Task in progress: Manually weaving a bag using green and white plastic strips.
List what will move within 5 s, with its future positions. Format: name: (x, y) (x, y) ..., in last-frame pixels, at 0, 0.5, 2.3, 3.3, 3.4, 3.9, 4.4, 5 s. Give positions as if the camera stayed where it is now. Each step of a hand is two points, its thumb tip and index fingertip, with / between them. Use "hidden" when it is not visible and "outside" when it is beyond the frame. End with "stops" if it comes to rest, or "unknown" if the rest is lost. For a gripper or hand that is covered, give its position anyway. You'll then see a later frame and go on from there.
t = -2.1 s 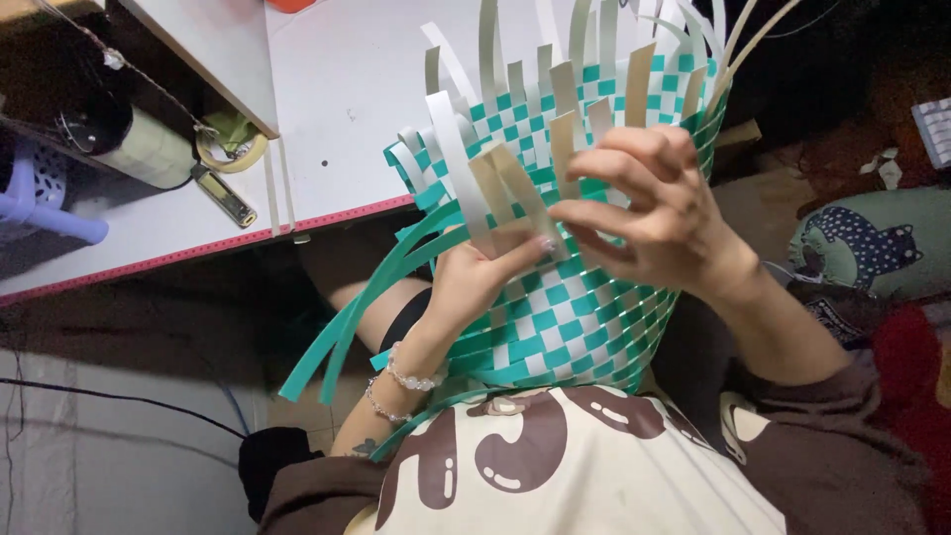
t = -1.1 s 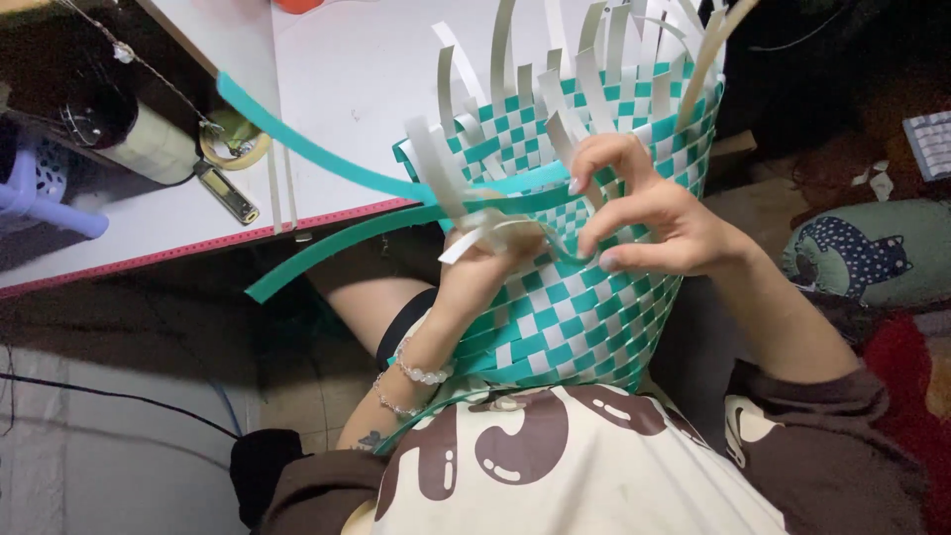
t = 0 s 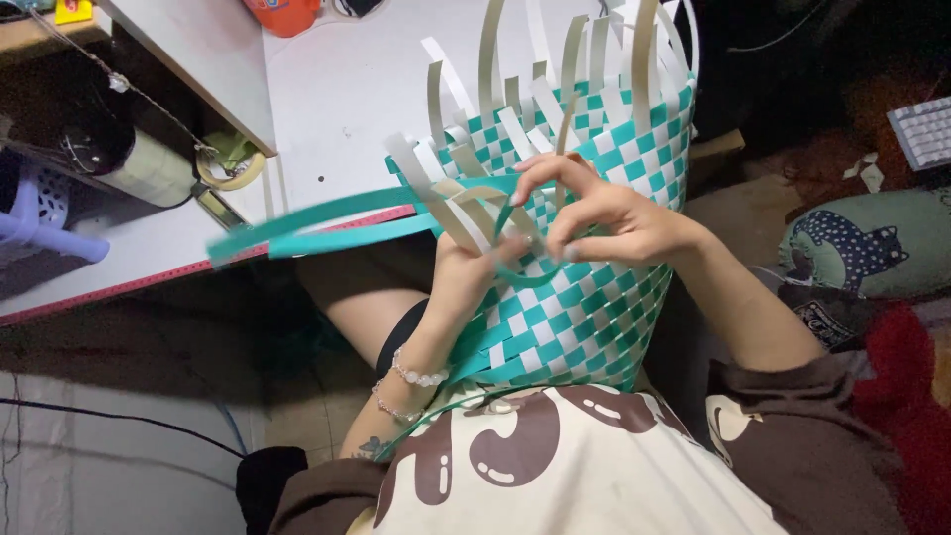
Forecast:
green and white woven plastic bag: (557, 238) (561, 232) (366, 323) (559, 220) stops
left hand: (538, 237)/(520, 223) (533, 235)/(521, 212) (376, 447)/(380, 439) (467, 237)/(479, 219) (459, 240)/(492, 223) (527, 233)/(506, 226) (514, 249)/(505, 246) (502, 242)/(496, 231)
right hand: (556, 252)/(555, 266) (565, 300)/(557, 280) (361, 413)/(307, 399) (530, 231)/(537, 221) (526, 233)/(534, 224) (528, 221)/(534, 221) (519, 224)/(519, 215) (512, 213)/(539, 221)

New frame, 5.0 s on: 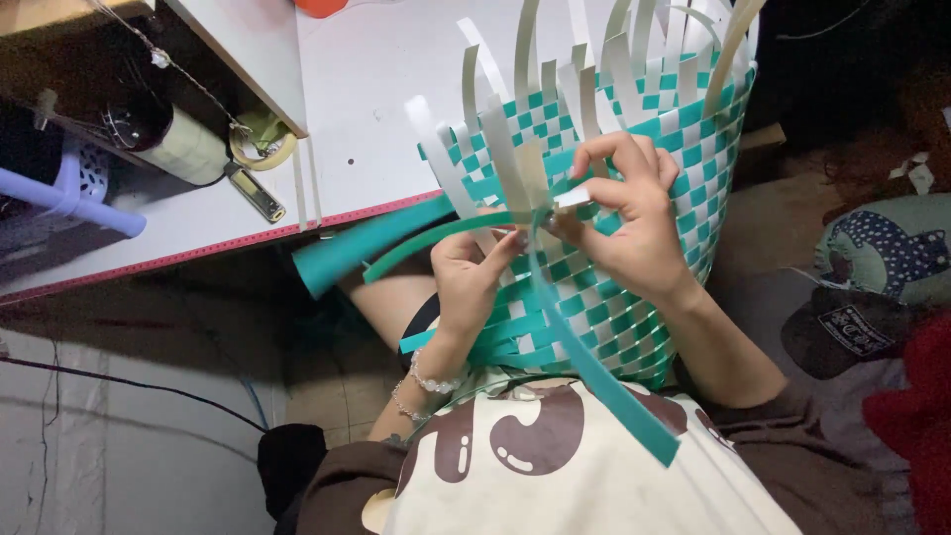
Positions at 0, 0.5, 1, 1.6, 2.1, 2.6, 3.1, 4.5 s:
left hand: (527, 240)/(521, 229) (492, 219)/(511, 232) (502, 241)/(509, 216) (495, 287)/(516, 248) (459, 230)/(511, 270) (506, 319)/(489, 323) (526, 380)/(488, 352) (476, 309)/(455, 276)
right hand: (540, 211)/(569, 220) (548, 206)/(559, 211) (693, 232)/(678, 209) (535, 309)/(509, 293) (549, 301)/(527, 296) (544, 308)/(531, 297) (551, 333)/(545, 329) (564, 301)/(564, 299)

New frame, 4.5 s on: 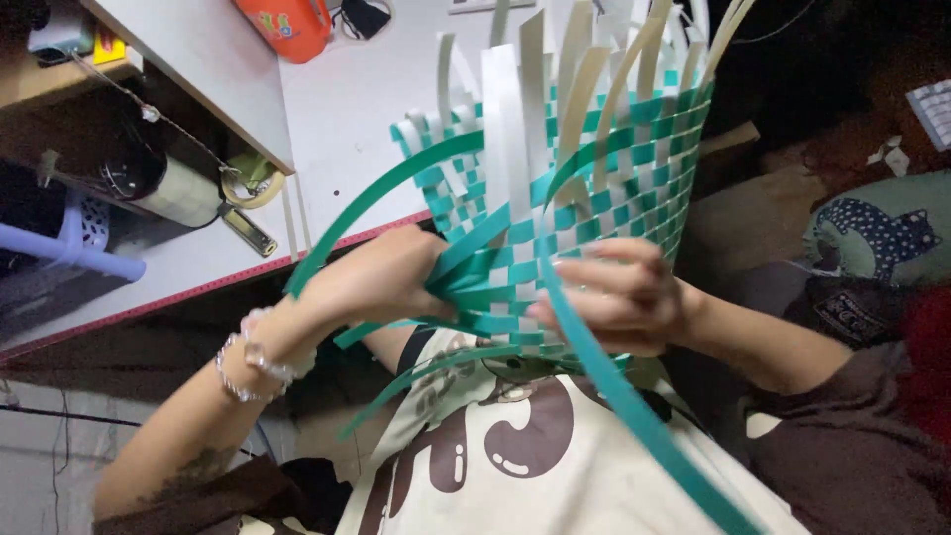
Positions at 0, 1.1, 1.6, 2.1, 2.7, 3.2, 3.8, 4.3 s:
green and white woven plastic bag: (557, 220) (539, 223) (549, 224) (542, 222) (538, 222) stops
left hand: (460, 326)/(439, 296) (503, 222)/(495, 200) (532, 200)/(527, 209) (544, 221)/(521, 214) (538, 234)/(523, 236) (539, 225)/(518, 236) (528, 228)/(508, 221) (530, 223)/(512, 222)
right hand: (540, 311)/(537, 308) (503, 247)/(514, 212) (518, 255)/(527, 202) (520, 269)/(524, 228) (543, 241)/(545, 210) (557, 212)/(538, 197) (537, 181)/(513, 175) (519, 207)/(509, 200)

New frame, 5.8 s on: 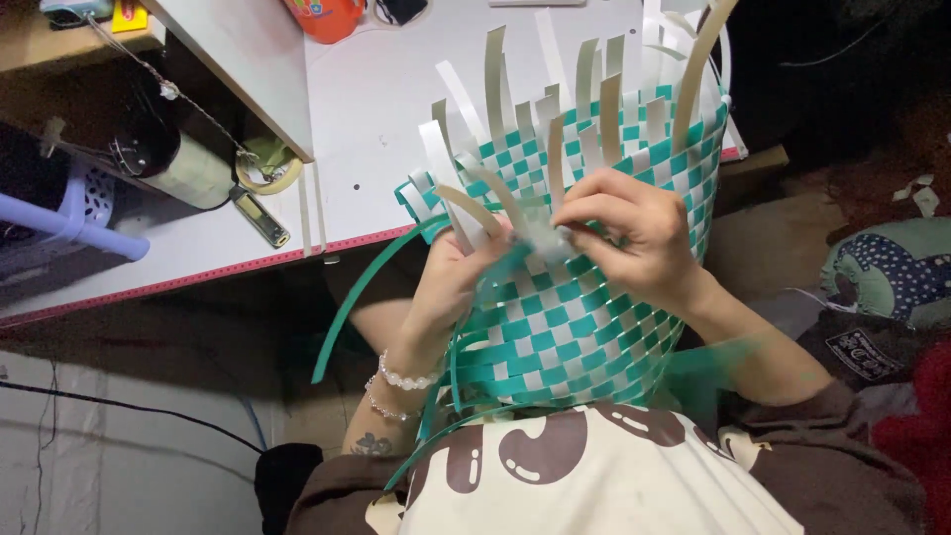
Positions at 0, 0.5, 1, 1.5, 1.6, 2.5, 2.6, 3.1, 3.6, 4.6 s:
left hand: (529, 236)/(524, 237) (522, 253)/(523, 237) (510, 267)/(508, 258) (510, 251)/(506, 241) (514, 252)/(513, 243) (496, 279)/(485, 257) (488, 275)/(487, 256) (514, 302)/(515, 305) (503, 255)/(488, 231) (467, 279)/(469, 238)
right hand: (565, 218)/(553, 225) (556, 247)/(542, 227) (526, 237)/(527, 241) (531, 231)/(518, 229) (544, 223)/(511, 218) (519, 244)/(517, 240) (518, 237)/(520, 231) (528, 215)/(539, 213) (532, 221)/(523, 219) (630, 179)/(621, 162)

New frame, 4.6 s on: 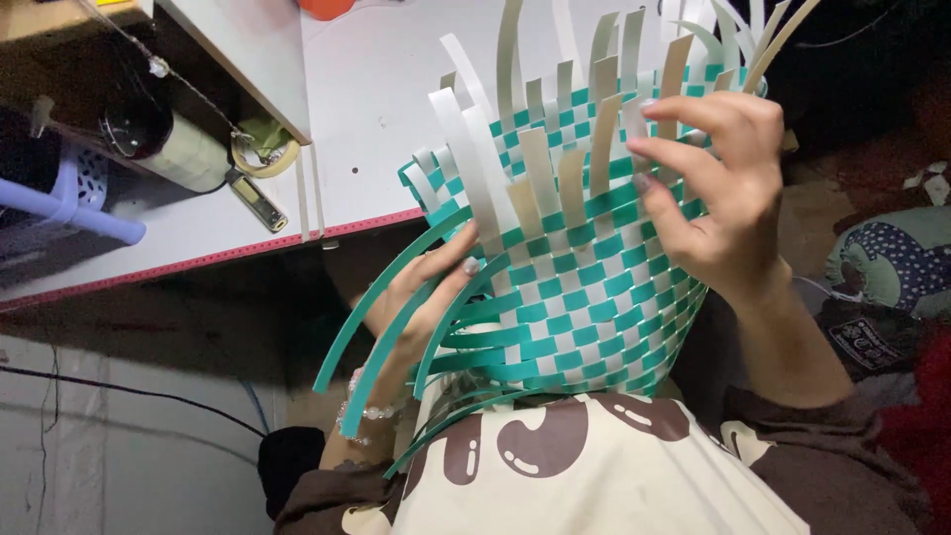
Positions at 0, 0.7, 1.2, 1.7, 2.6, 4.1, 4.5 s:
left hand: (471, 265)/(472, 222) (464, 280)/(476, 243) (460, 277)/(471, 243) (455, 276)/(463, 245) (450, 277)/(456, 247) (455, 289)/(472, 265) (454, 286)/(471, 265)
right hand: (643, 161)/(634, 142) (645, 158)/(620, 124) (648, 177)/(598, 144) (678, 119)/(662, 92) (642, 166)/(615, 147) (632, 149)/(642, 171) (643, 158)/(620, 196)

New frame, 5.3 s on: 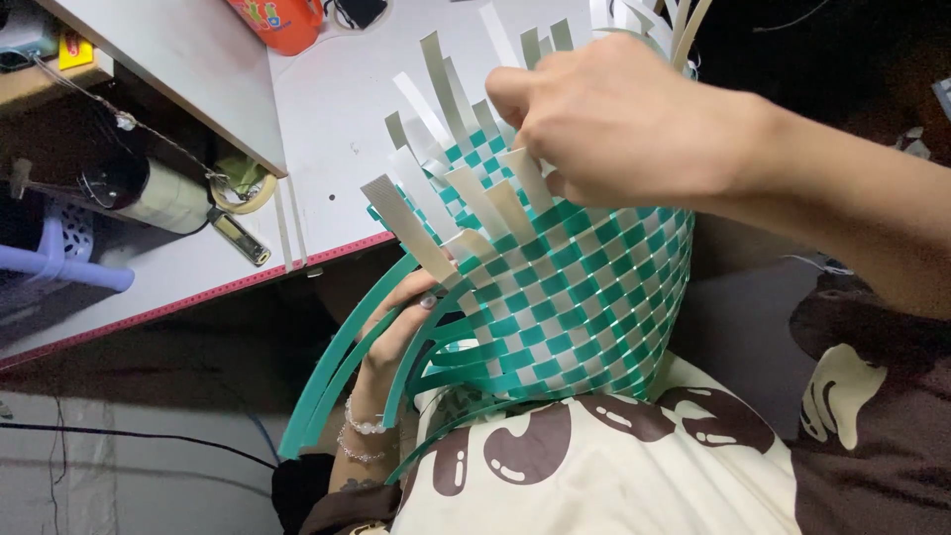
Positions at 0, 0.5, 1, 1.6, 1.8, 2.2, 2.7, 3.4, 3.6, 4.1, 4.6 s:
green and white woven plastic bag: (550, 238) (549, 243) (544, 243) (549, 241) (552, 239) (574, 235) (578, 233) (575, 225) (575, 227) (567, 228) (563, 233)
left hand: (429, 302)/(445, 277) (427, 303)/(440, 278) (427, 299)/(443, 270) (424, 293)/(436, 260) (421, 290)/(433, 256) (357, 304)/(390, 262) (390, 356)/(377, 220) (535, 126)/(522, 141) (543, 129)/(529, 141) (546, 115)/(556, 159) (527, 91)/(556, 161)
right hand: (555, 159)/(559, 150) (560, 141)/(569, 146) (552, 128)/(570, 114) (570, 146)/(518, 99) (603, 164)/(531, 75) (617, 179)/(560, 87) (598, 179)/(554, 80) (585, 177)/(565, 111) (581, 174)/(559, 113) (567, 168)/(557, 108) (569, 178)/(568, 123)

